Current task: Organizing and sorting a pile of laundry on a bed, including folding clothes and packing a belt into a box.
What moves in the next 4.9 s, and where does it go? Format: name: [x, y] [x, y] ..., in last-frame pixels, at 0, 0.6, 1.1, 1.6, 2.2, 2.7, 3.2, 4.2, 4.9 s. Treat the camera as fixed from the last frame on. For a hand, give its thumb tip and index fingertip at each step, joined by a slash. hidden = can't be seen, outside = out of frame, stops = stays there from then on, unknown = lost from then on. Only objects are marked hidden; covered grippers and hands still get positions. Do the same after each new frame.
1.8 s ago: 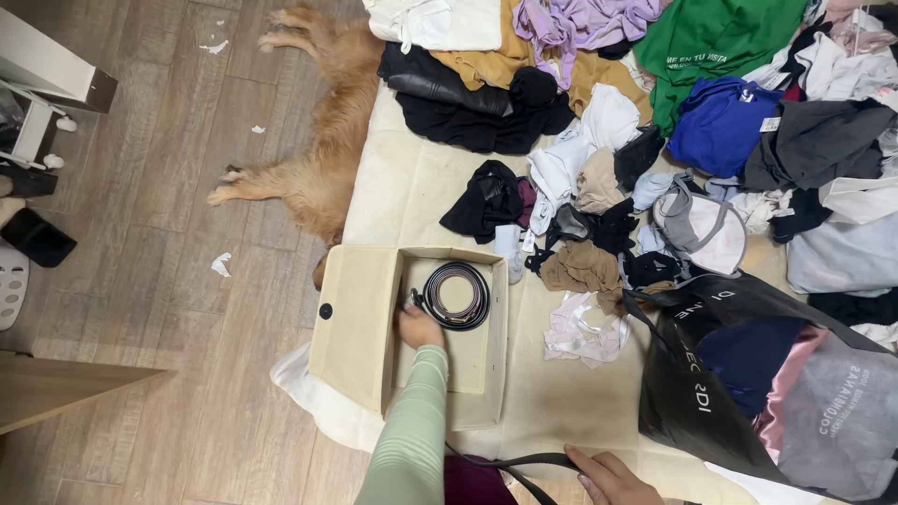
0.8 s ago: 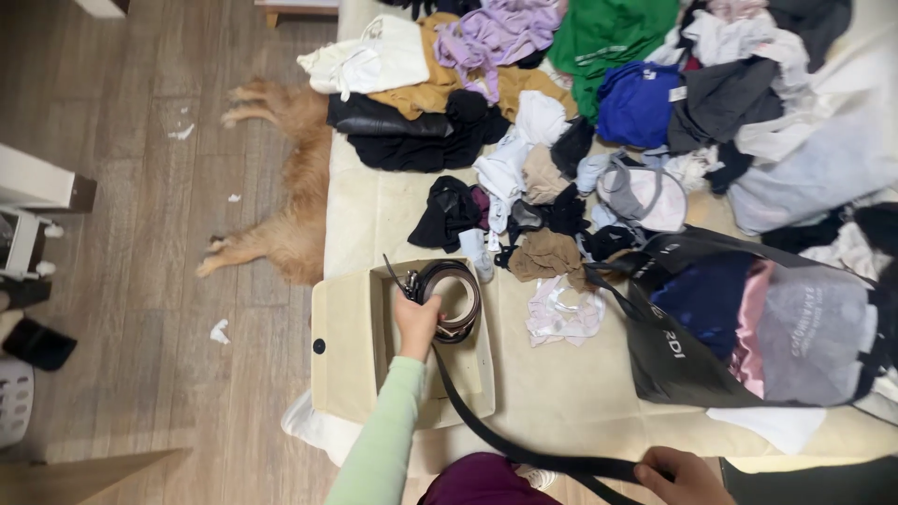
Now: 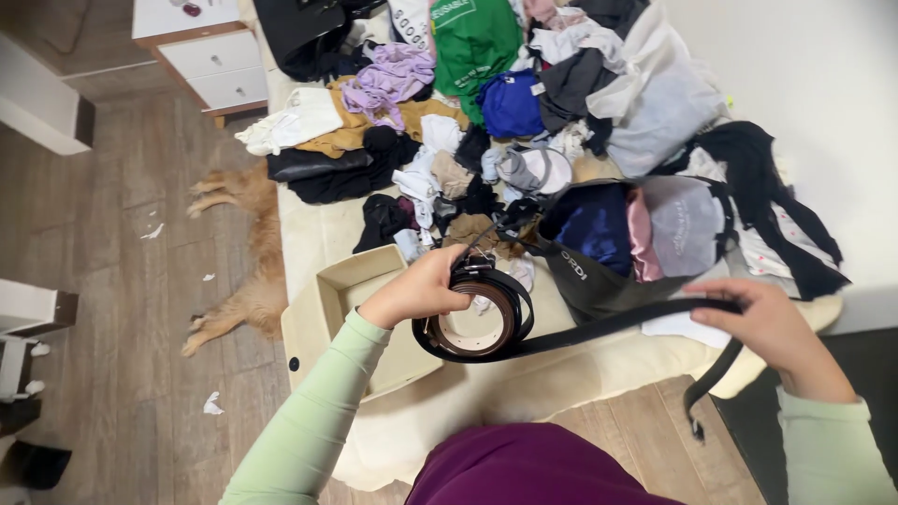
coiled black and brown belts: [473, 317] [525, 396] [525, 344] [549, 343] [555, 369] [542, 373] [562, 339] [574, 355] [586, 342]
left hand: [465, 297]/[477, 277] [540, 387]/[557, 367] [546, 355]/[552, 348] [558, 346]/[577, 333] [554, 371]/[584, 302] [559, 391]/[564, 330] [545, 340]/[536, 309] [550, 311]/[556, 298] [556, 351]/[553, 326]
right hand: [689, 316]/[683, 291] [637, 347]/[624, 337] [578, 329]/[578, 317] [636, 387]/[617, 342] [566, 404]/[612, 286] [561, 368]/[562, 352] [582, 345]/[590, 332] [592, 362]/[599, 368] [600, 346]/[611, 340]

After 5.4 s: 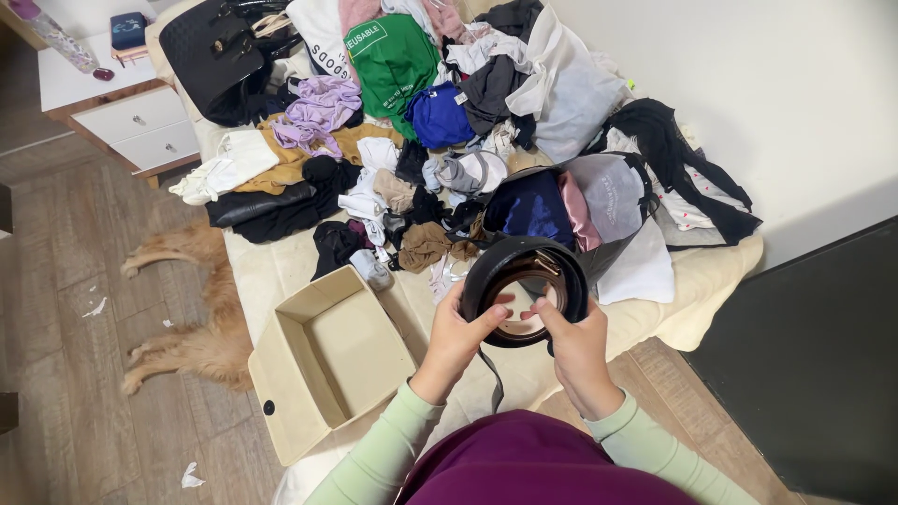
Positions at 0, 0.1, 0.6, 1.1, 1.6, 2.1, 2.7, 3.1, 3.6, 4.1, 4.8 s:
coiled black and brown belts: [523, 292] [518, 298] [506, 330] [515, 319] [523, 287] [531, 272] [513, 283] [412, 321] [349, 333] [367, 340] [372, 341]
left hand: [519, 308]/[502, 280] [505, 306]/[496, 302] [478, 337]/[482, 335] [491, 319]/[490, 326] [508, 303]/[510, 295] [517, 287]/[526, 291] [448, 296]/[496, 296] [374, 342]/[407, 340] [339, 352]/[358, 348] [357, 360]/[370, 364] [353, 349]/[343, 364]
right hand: [533, 296]/[548, 289] [528, 308]/[541, 301] [530, 357]/[522, 336] [531, 332]/[530, 315] [534, 307]/[536, 292] [549, 294]/[543, 289] [530, 307]/[518, 312] [435, 325]/[428, 330] [357, 332]/[363, 335] [369, 332]/[394, 358] [397, 348]/[401, 370]

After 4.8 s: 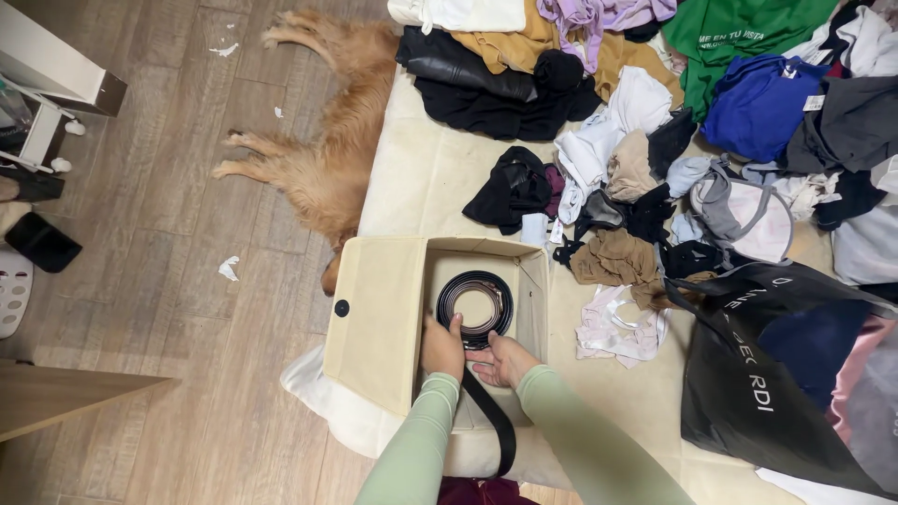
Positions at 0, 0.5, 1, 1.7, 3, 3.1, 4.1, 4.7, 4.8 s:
coiled black and brown belts: [474, 309] [478, 305] [477, 301] [470, 306] [460, 309] [460, 315] [456, 310] [461, 318] [461, 322]
left hand: [457, 313]/[435, 316] [483, 334]/[479, 301] [474, 328]/[479, 300] [460, 332]/[464, 320] [464, 326]/[469, 321] [464, 332]/[468, 327] [465, 348]/[463, 324] [465, 336]/[467, 326] [466, 340]/[468, 330]
right hand: [491, 331]/[478, 352] [491, 335]/[475, 352] [476, 375]/[477, 372] [485, 357]/[489, 365] [498, 349]/[501, 362] [495, 344]/[497, 350] [495, 334]/[486, 313] [543, 405]/[537, 372] [573, 369]/[550, 346]

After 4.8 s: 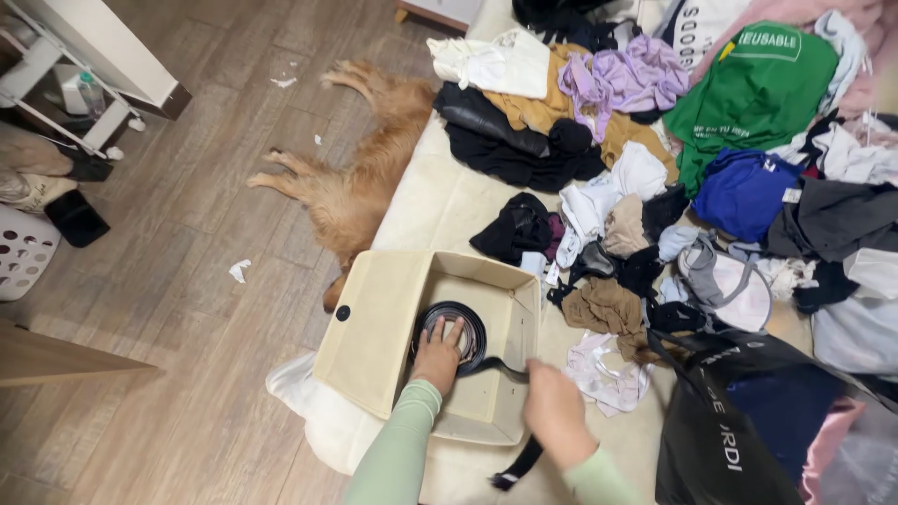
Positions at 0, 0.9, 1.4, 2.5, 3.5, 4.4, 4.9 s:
coiled black and brown belts: [450, 337] [443, 365] [442, 365] [448, 364] [453, 364] stops
left hand: [452, 358]/[456, 350] [448, 387]/[449, 371] [434, 382]/[447, 375] [441, 390]/[446, 374] [459, 383]/[465, 381] [434, 358]/[430, 331] [429, 348]/[437, 321]
right hand: [548, 391]/[529, 368] [472, 346]/[471, 349] [500, 357]/[491, 361] [496, 327]/[503, 322] [488, 332]/[486, 335] [480, 323]/[472, 306] [470, 317]/[494, 317]

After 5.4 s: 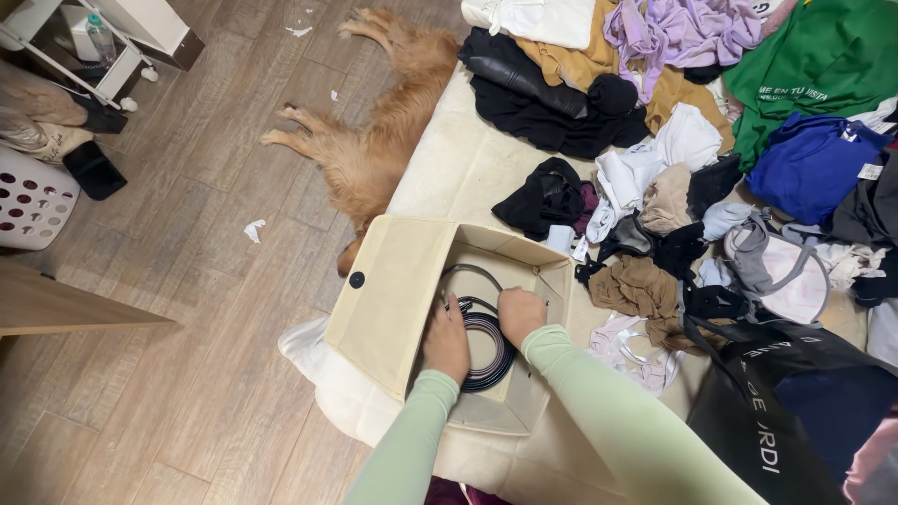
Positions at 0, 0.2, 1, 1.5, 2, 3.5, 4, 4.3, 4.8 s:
coiled black and brown belts: [473, 348] [472, 344] [477, 351] [474, 327] [474, 308] stops
small black undergarment: [540, 198] [540, 198] [540, 198] [540, 198] [540, 198] [532, 217] [636, 325] [623, 332] [631, 331]
black tote bag of clothes: [797, 415] [797, 415] [797, 415] [797, 415] [797, 415] [876, 477] [826, 460] stops
left hand: [451, 334]/[449, 298] [489, 354]/[462, 315] [450, 337]/[442, 310] [441, 318]/[434, 300] [470, 338]/[455, 297] [533, 245]/[523, 239] [639, 333]/[641, 325] [642, 364]/[634, 344] [558, 275]/[536, 217]
right hand: [513, 306]/[515, 305] [511, 305]/[512, 289] [484, 324]/[471, 297] [577, 476]/[557, 462] outside [767, 466]/[742, 424] [674, 351]/[666, 339] [637, 324]/[631, 320] [652, 357]/[705, 306]

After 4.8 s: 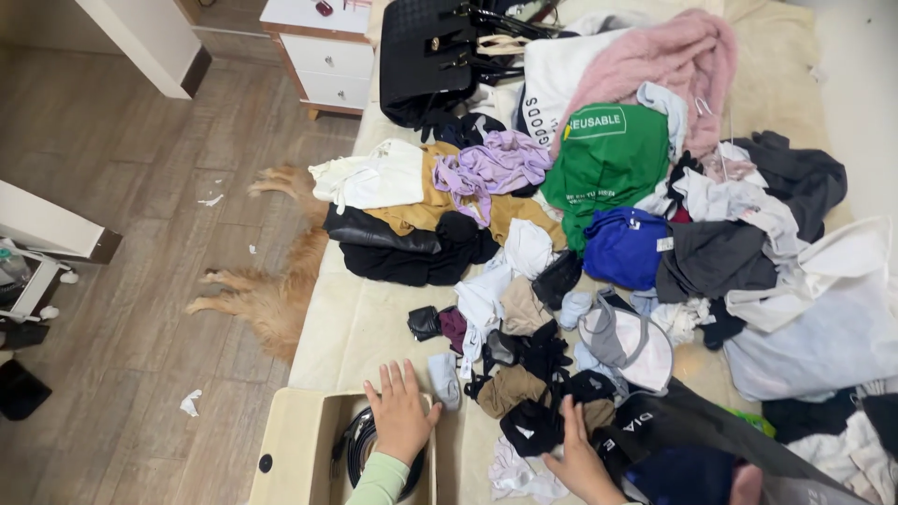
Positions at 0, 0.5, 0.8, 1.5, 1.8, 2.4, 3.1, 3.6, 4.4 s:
small black undergarment: [532, 426] [508, 428] [496, 414] outside outside stops
tan stockings: [511, 390] [499, 394] [499, 406] [498, 457] [575, 484] outside outside [479, 451] outside
pale pink bra: [525, 473] [525, 473] [533, 472] [558, 469] [666, 420] [611, 462] [819, 358] [621, 345] hidden
left hand: [439, 405]/[405, 360] [431, 408]/[413, 387] [461, 412]/[453, 382] outside outside/[537, 488] [511, 484]/[520, 444] outside/[435, 502] outside outside
right hand: [542, 457]/[572, 395] [515, 421]/[510, 429] [512, 425]/[509, 414] [574, 477]/[542, 466] outside/[615, 491] outside outside [472, 459]/[519, 423] outside

